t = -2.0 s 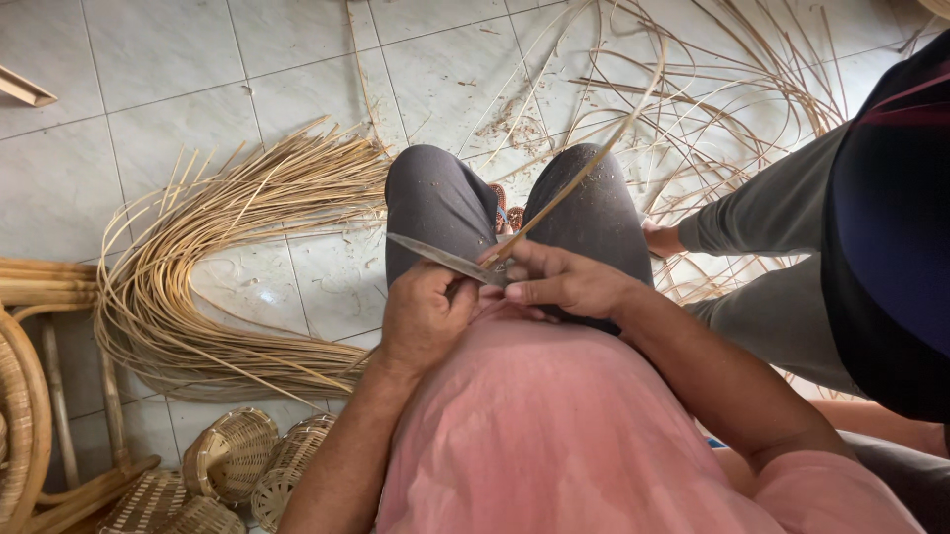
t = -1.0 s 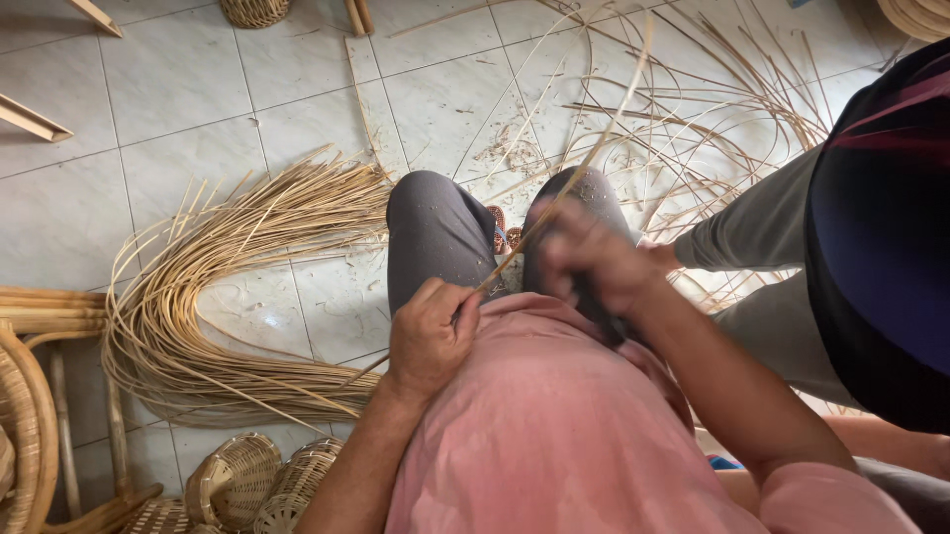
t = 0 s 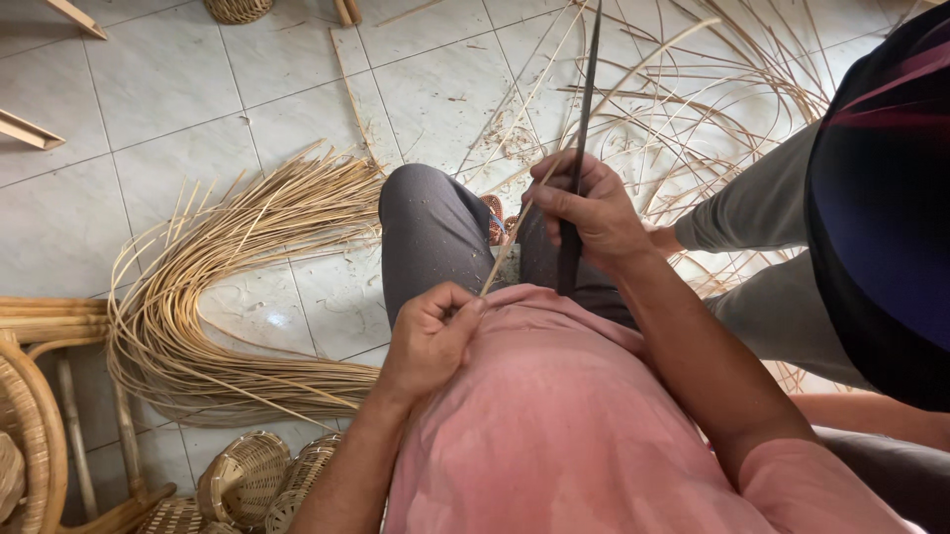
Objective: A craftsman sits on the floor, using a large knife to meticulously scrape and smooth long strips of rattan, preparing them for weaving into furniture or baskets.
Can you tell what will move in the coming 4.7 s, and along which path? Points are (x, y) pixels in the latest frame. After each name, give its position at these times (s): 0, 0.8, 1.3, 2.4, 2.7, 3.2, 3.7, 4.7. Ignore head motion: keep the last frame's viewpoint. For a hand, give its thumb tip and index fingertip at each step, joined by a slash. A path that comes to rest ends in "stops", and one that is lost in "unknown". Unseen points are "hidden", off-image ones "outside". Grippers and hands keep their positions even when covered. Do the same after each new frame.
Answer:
large black-handled knife: (579, 160) (577, 154) (563, 194) (546, 239) (590, 199) (580, 228) (541, 248) (498, 247)
long thin rattan strip: (546, 178) (540, 181) (548, 192) (554, 160) (567, 167) (566, 177) (553, 170) (541, 171)
left hand: (478, 304)/(483, 319) (467, 308)/(473, 308) (476, 295)/(478, 288) (504, 258)/(520, 251) (501, 269)/(508, 268) (473, 294)/(488, 284) (507, 255)/(524, 250) (499, 252)/(494, 274)
right hand: (536, 192)/(536, 171) (552, 160)/(531, 157) (566, 193)/(547, 166) (544, 228)/(536, 207) (577, 183)/(561, 154) (563, 216)/(544, 192) (535, 243)/(517, 212) (510, 266)/(496, 227)

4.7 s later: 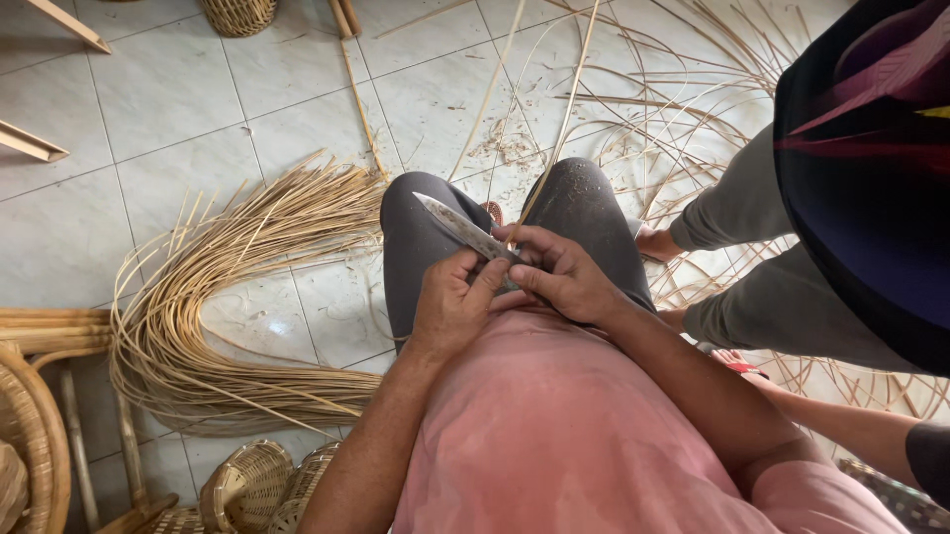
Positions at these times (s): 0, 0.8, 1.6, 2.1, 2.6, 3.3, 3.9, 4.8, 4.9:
large black-handled knife: (502, 254) (516, 237) (564, 229) (551, 214) (542, 256) (563, 222) (565, 244) (535, 229) (585, 234)
long thin rattan strip: (543, 178) (542, 183) (548, 182) (544, 195) (531, 208) (558, 198) (544, 188) (556, 168) (562, 182)
left hand: (503, 258)/(498, 280) (486, 281)/(493, 265) (494, 280)/(502, 270) (484, 225)/(484, 239) (489, 206)/(494, 224) (501, 279)/(517, 285) (479, 298)/(492, 316) (504, 279)/(508, 282) (500, 295)/(506, 303)
right hand: (513, 272)/(499, 233) (501, 266)/(503, 226) (528, 220)/(537, 225) (525, 242)/(528, 251) (509, 268)/(514, 273) (562, 203)/(527, 211) (548, 234)/(525, 210) (541, 235)/(530, 222) (568, 208)/(561, 194)

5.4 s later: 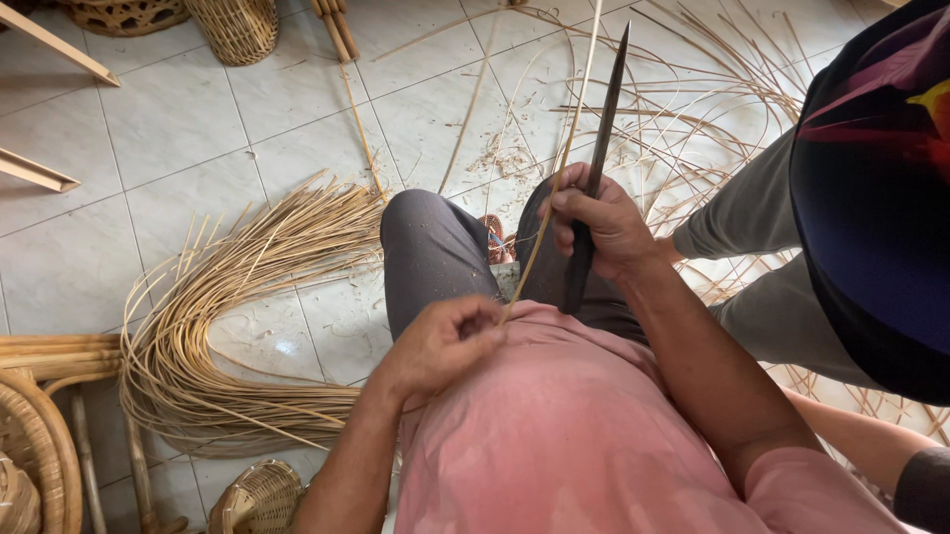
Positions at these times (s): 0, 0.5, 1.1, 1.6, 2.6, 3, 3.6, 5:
large black-handled knife: (595, 175) (576, 195) (578, 202) (584, 174) (519, 288) (545, 217) (496, 273) (516, 224)
long thin rattan strip: (552, 200) (540, 213) (546, 263) (546, 205) (521, 210) (538, 198) (522, 207) (514, 213)
left hand: (499, 332)/(506, 324) (521, 237)/(520, 253) (88, 184)/(93, 196) (462, 323)/(452, 258) (467, 305)/(486, 302) (466, 325)/(479, 321) (495, 265)/(506, 287) (479, 296)/(481, 268)
right hand: (553, 198)/(556, 182) (535, 223)/(544, 208) (537, 238)/(535, 230) (544, 181)/(555, 177) (508, 284)/(487, 265) (541, 211)/(528, 181) (503, 284)/(477, 248) (489, 248)/(491, 230)

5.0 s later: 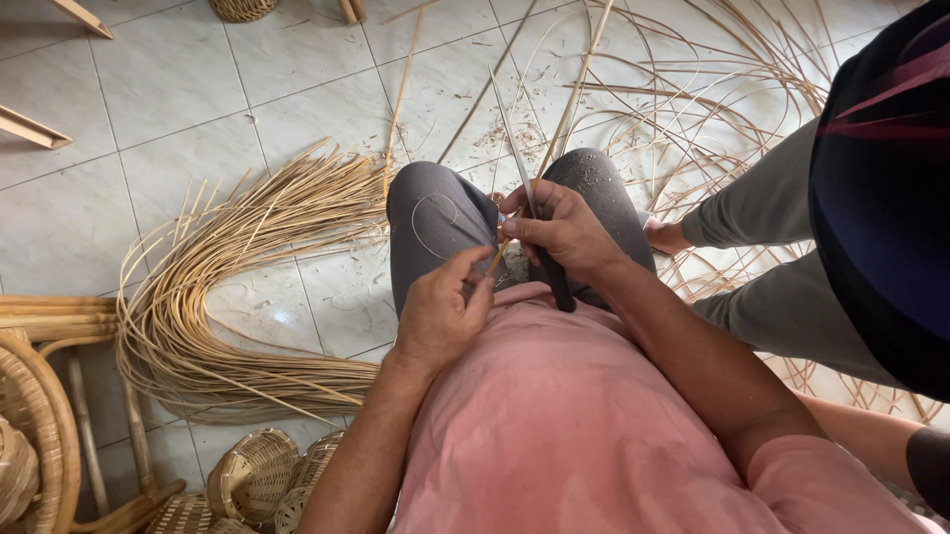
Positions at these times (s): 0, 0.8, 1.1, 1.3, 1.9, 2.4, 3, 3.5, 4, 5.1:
large black-handled knife: (531, 205) (511, 240) (533, 220) (532, 225) (548, 218) (560, 181) (622, 127) (551, 261) (536, 264) (574, 183)
long thin rattan strip: (530, 193) (515, 208) (530, 201) (530, 206) (542, 196) (545, 174) (465, 178) (515, 167) (539, 179) (553, 182)
left hand: (489, 277)/(492, 249) (469, 207)/(464, 221) (455, 274)/(455, 223) (380, 175)/(385, 160) (499, 267)/(515, 234) (489, 289)/(507, 277) (435, 286)/(454, 273) (474, 270)/(495, 265) (481, 286)/(505, 290) (487, 284)/(493, 288)
right hand: (502, 228)/(505, 210) (491, 272)/(485, 248) (504, 247)/(501, 221) (506, 252)/(503, 226) (517, 235)/(515, 211) (534, 197)/(520, 179) (603, 113)/(596, 69) (538, 246)/(508, 209) (528, 259)/(500, 242) (572, 173)/(546, 161)

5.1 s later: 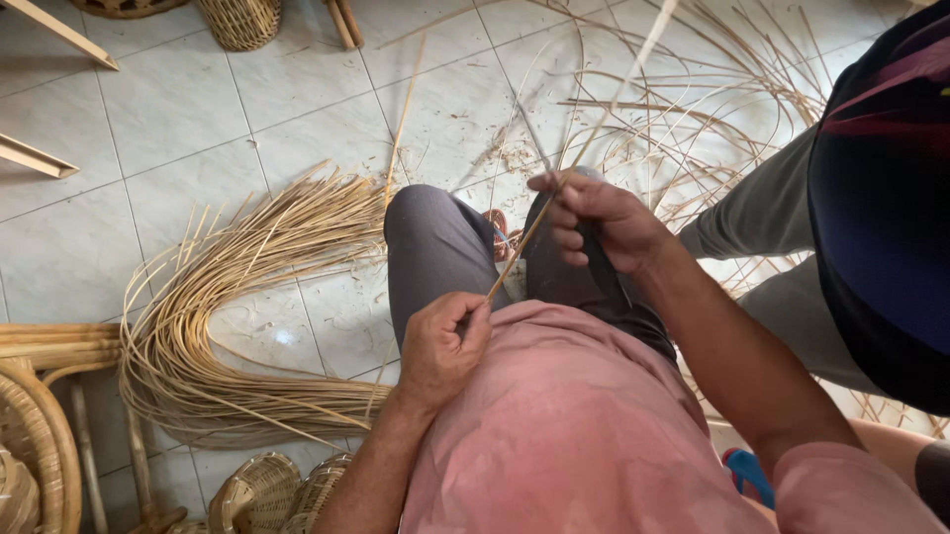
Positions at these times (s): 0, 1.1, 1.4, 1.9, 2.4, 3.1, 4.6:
large black-handled knife: (567, 205) (589, 167) (577, 193) (533, 282) (553, 201) (495, 269) (509, 276)
long thin rattan strip: (546, 205) (544, 190) (535, 197) (521, 203) (543, 195) (520, 201) (547, 208)
left hand: (484, 305)/(490, 309) (449, 344)/(461, 348) (451, 344)/(461, 348) (488, 287)/(492, 292) (480, 321)/(484, 332) (489, 265)/(502, 282) (482, 296)/(492, 295)
right hand: (564, 195)/(539, 184) (591, 169)/(562, 146) (571, 190)/(548, 162) (527, 278)/(503, 242) (556, 211)/(542, 174) (501, 283)/(482, 243) (505, 283)/(503, 279)

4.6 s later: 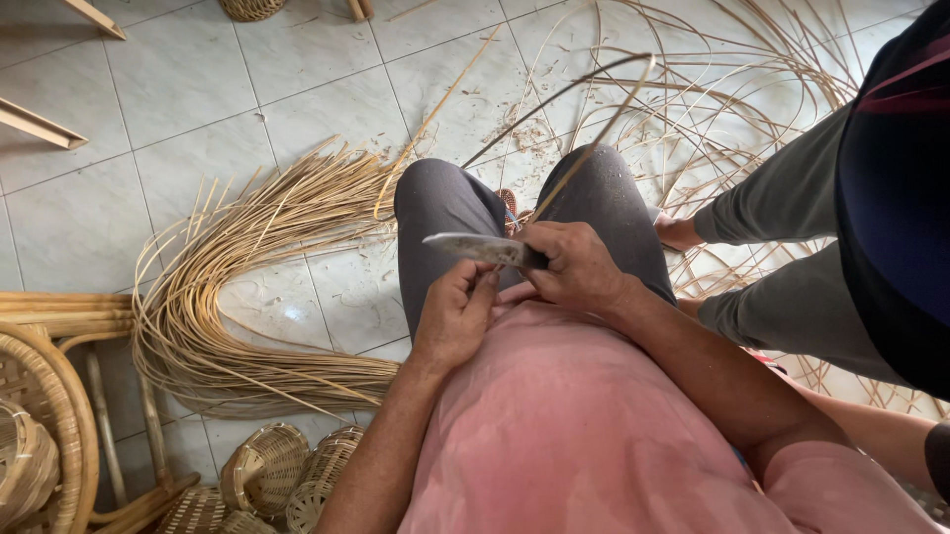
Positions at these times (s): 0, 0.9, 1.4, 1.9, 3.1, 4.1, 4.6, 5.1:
large black-handled knife: (520, 254) (551, 211) (564, 226) (514, 256) (605, 181) (595, 187) (523, 274) (536, 253)
long thin rattan strip: (561, 184) (494, 165) (477, 165) (545, 161) (564, 186) (558, 179) (557, 193) (518, 232)
left hand: (492, 274)/(502, 272) (463, 255)/(477, 242) (454, 252)/(468, 239) (481, 272)/(494, 267) (482, 305)/(493, 295) (498, 275)/(506, 273) (498, 283)/(501, 286) (485, 316)/(489, 299)
right hand: (515, 261)/(514, 256) (556, 206)/(518, 185) (558, 203)/(531, 162) (516, 254)/(494, 244) (596, 166)/(583, 141) (584, 173)/(560, 135) (526, 288)/(499, 253) (532, 258)/(506, 227)

